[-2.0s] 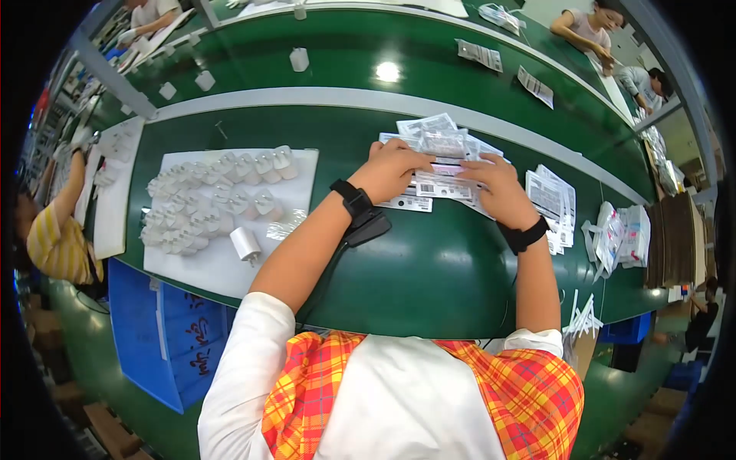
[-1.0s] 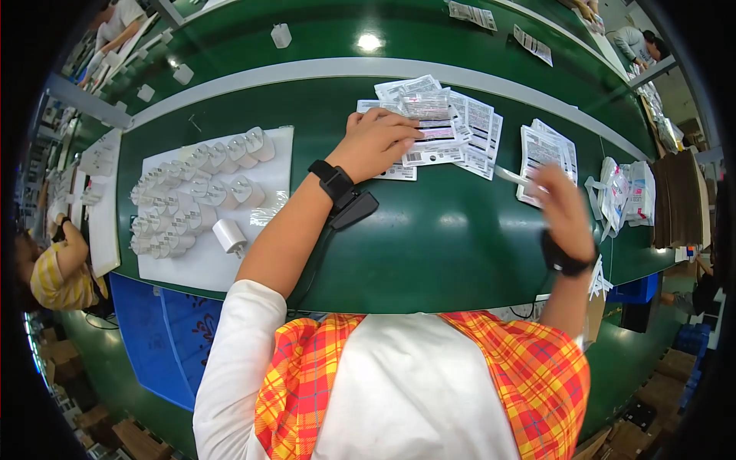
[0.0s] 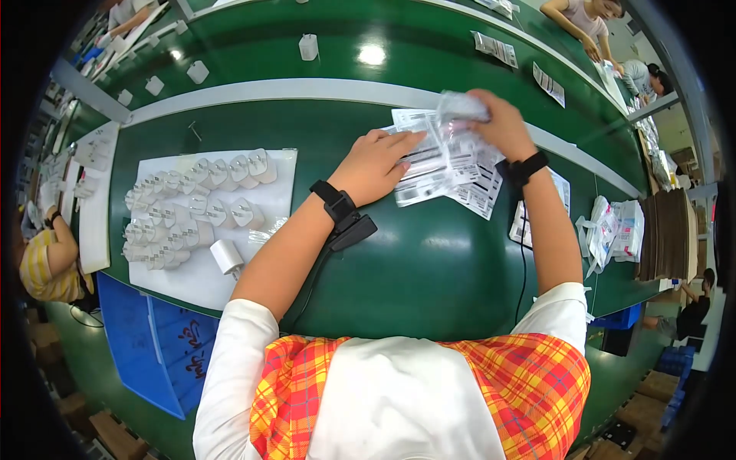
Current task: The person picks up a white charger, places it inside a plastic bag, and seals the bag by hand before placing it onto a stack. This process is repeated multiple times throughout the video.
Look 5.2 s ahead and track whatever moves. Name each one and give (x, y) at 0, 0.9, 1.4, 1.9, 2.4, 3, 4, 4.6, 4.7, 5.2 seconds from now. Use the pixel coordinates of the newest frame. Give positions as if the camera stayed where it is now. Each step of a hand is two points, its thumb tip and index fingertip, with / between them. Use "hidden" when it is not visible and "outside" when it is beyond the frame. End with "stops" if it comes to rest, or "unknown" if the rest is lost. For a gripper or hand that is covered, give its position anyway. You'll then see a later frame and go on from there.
printed plastic charger bag: (459, 132) (518, 96) stops
printed plastic charger bag: (421, 172) (421, 172) (408, 149) (386, 127) (375, 125) (387, 131) (398, 116) (436, 146) (436, 145) (432, 155)
white USB charger: (308, 47) (308, 47) (343, 45) (409, 114) (390, 150) hidden (396, 150) hidden hidden hidden
left hand: (405, 166)/(419, 142) (407, 173)/(409, 131) (410, 166)/(405, 141) (386, 156)/(391, 141) (381, 152)/(381, 126) (350, 147)/(361, 117) (381, 114)/(388, 114) (414, 169)/(431, 161) (415, 169)/(432, 161) (415, 177)/(428, 163)
right hand: (466, 132)/(466, 93) (455, 202)/(443, 194) (337, 38)/(344, 29) (412, 129)/(420, 98) (398, 164)/(404, 133) (387, 157)/(383, 149) (418, 128)/(414, 134) (445, 185)/(436, 180) (440, 186)/(434, 183) (549, 245)/(550, 239)

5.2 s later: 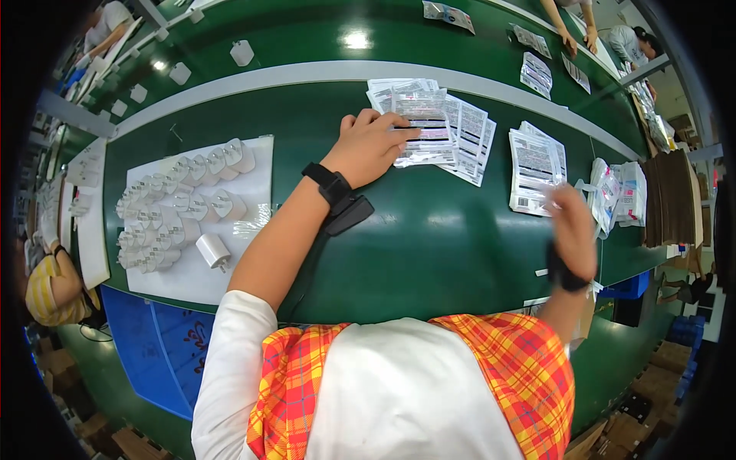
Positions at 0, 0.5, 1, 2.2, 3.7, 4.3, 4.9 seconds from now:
printed plastic charger bag: (422, 129) (429, 127) (433, 131) (530, 67) stops
printed plastic charger bag: hidden hidden hidden (421, 127) (388, 104) (384, 101) (409, 104)
white USB charger: (241, 53) (241, 53) (241, 53) (241, 53) (405, 141) (400, 127) (417, 102)
left hand: (403, 151)/(417, 136) (414, 152)/(419, 131) (411, 159)/(413, 122) (414, 153)/(411, 110) (384, 124)/(393, 104) (391, 128)/(391, 96) (385, 102)/(385, 77)
right hand: (552, 215)/(552, 208) (589, 236)/(604, 214) (465, 122)/(470, 107) (444, 201)/(437, 190) (413, 158)/(409, 117) (402, 138)/(413, 112) (439, 93)/(438, 82)

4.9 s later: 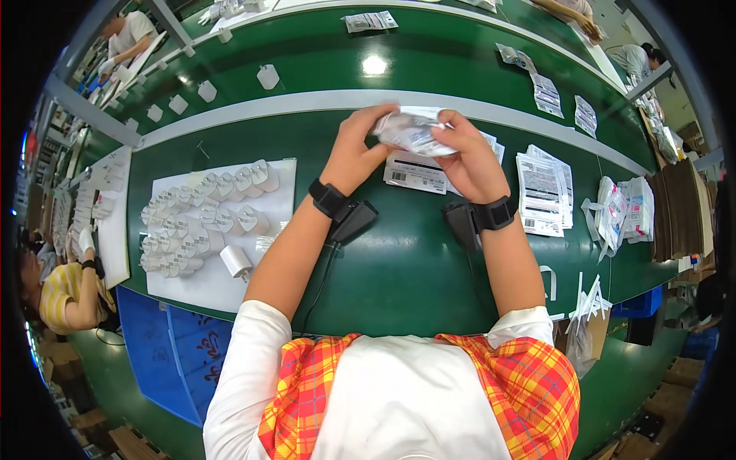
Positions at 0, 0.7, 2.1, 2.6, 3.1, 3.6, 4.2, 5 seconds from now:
printed plastic charger bag: (414, 132) (432, 124) (436, 152) (434, 165) (443, 164) (492, 93) (493, 40) (493, 40)
white USB charger: (412, 136) (423, 153) hidden hidden hidden hidden hidden hidden
white USB charger: (414, 135) (422, 153) hidden hidden hidden hidden hidden hidden
white USB charger: (268, 77) (268, 77) (268, 77) (268, 77) (268, 77) (268, 77) (268, 77) (334, 63)
left hand: (392, 132)/(391, 108) (400, 114)/(412, 124) (418, 177)/(432, 160) (419, 187)/(427, 171) (418, 184)/(423, 170) (416, 167)/(423, 151) (401, 161)/(409, 142) (417, 179)/(416, 147)
right hand: (440, 122)/(440, 111) (450, 119)/(437, 128) (430, 191)/(431, 190) (600, 334)/(604, 324) (467, 179)/(476, 157) (498, 106)/(498, 102) (424, 187)/(412, 179) (352, 69)/(357, 56)

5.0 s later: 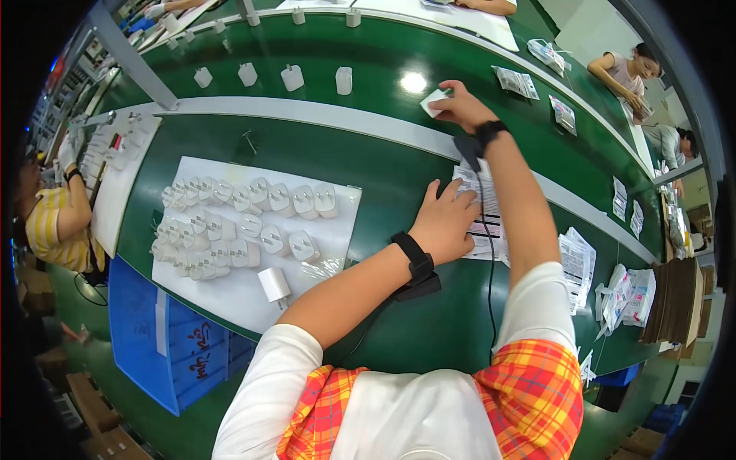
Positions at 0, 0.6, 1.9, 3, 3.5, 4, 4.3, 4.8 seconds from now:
printed plastic charger bag: (481, 219) (465, 186) (476, 204) (498, 200) (487, 210) (488, 218) stops
white USB charger: (436, 102) (533, 233) hidden hidden hidden hidden hidden hidden
left hand: (469, 236)/(476, 206) (465, 222)/(472, 207) (443, 201)/(457, 167) (465, 198)/(473, 187) (457, 225)/(477, 209) (455, 223)/(473, 209) stops
right hand: (433, 103)/(437, 89) (502, 232)/(510, 194) (483, 222)/(489, 217) (513, 215)/(508, 206) (474, 242)/(472, 239) (547, 284)/(548, 276) (589, 387)/(595, 380) (494, 210)/(507, 196)

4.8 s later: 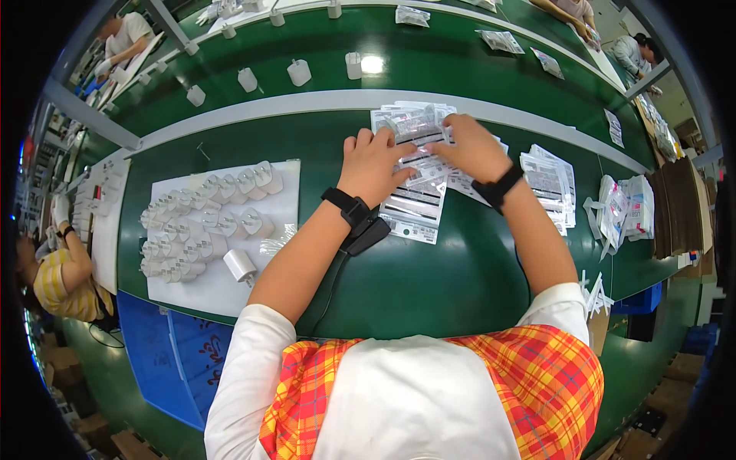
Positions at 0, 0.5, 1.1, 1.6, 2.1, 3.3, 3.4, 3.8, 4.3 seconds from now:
printed plastic charger bag: (420, 146) (491, 73) (557, 109) stops
printed plastic charger bag: (414, 209) (415, 192) (402, 146) (398, 144) (407, 141) (373, 128) (366, 128) (365, 127) (384, 140)
white USB charger: (353, 66) (353, 66) (353, 66) (353, 66) (377, 62) (390, 159) (391, 156) (394, 143) hidden
left hand: (403, 172)/(407, 153) (405, 165)/(403, 144) (364, 122)/(368, 105) (385, 151)/(397, 129) (404, 172)/(406, 140) (375, 146)/(380, 123) (374, 144)/(380, 120) (390, 153)/(391, 129) (369, 146)/(369, 116)
right hand: (435, 148)/(446, 131) (458, 132)/(462, 113) (442, 155)/(433, 141) (405, 182)/(392, 170) (390, 73)/(407, 56) (406, 179)/(405, 147) (406, 176)/(406, 144) (401, 166)/(404, 138) (399, 155)/(399, 149)

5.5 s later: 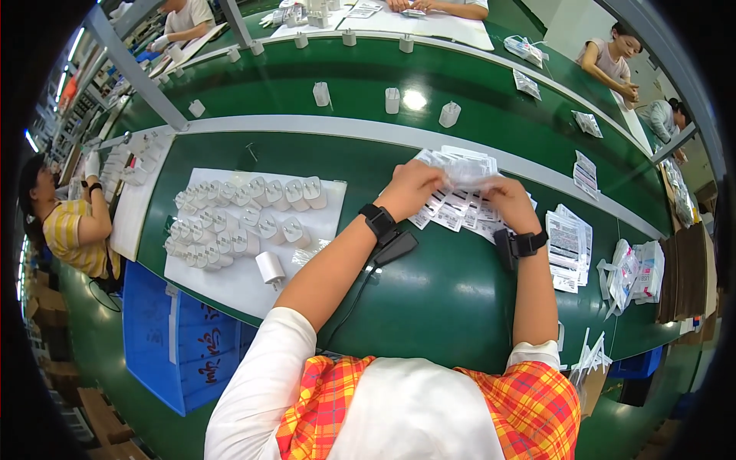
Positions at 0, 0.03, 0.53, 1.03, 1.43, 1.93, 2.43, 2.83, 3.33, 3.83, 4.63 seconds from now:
printed plastic charger bag: (466, 172) (463, 198) (460, 184) (458, 184) (460, 183) (465, 191) (463, 190) (463, 188) (463, 194) (466, 192) (559, 116)
left hand: (438, 181)/(443, 175) (436, 188)/(442, 181) (441, 211)/(455, 199) (441, 213)/(454, 198) (444, 213)/(455, 197) (441, 210)/(453, 195) (443, 209)/(453, 195) (441, 210)/(452, 197) (446, 218)/(450, 203) (441, 214)/(443, 195) (428, 194)/(443, 182)
right hand: (480, 191)/(477, 182) (479, 199)/(475, 189) (453, 223)/(455, 217) (457, 225)/(458, 221) (456, 223)/(460, 221) (484, 251)/(483, 251) (481, 226)/(476, 215) (464, 231)/(461, 229) (600, 386)/(605, 380) (486, 207)/(492, 188) (464, 198)/(461, 181)

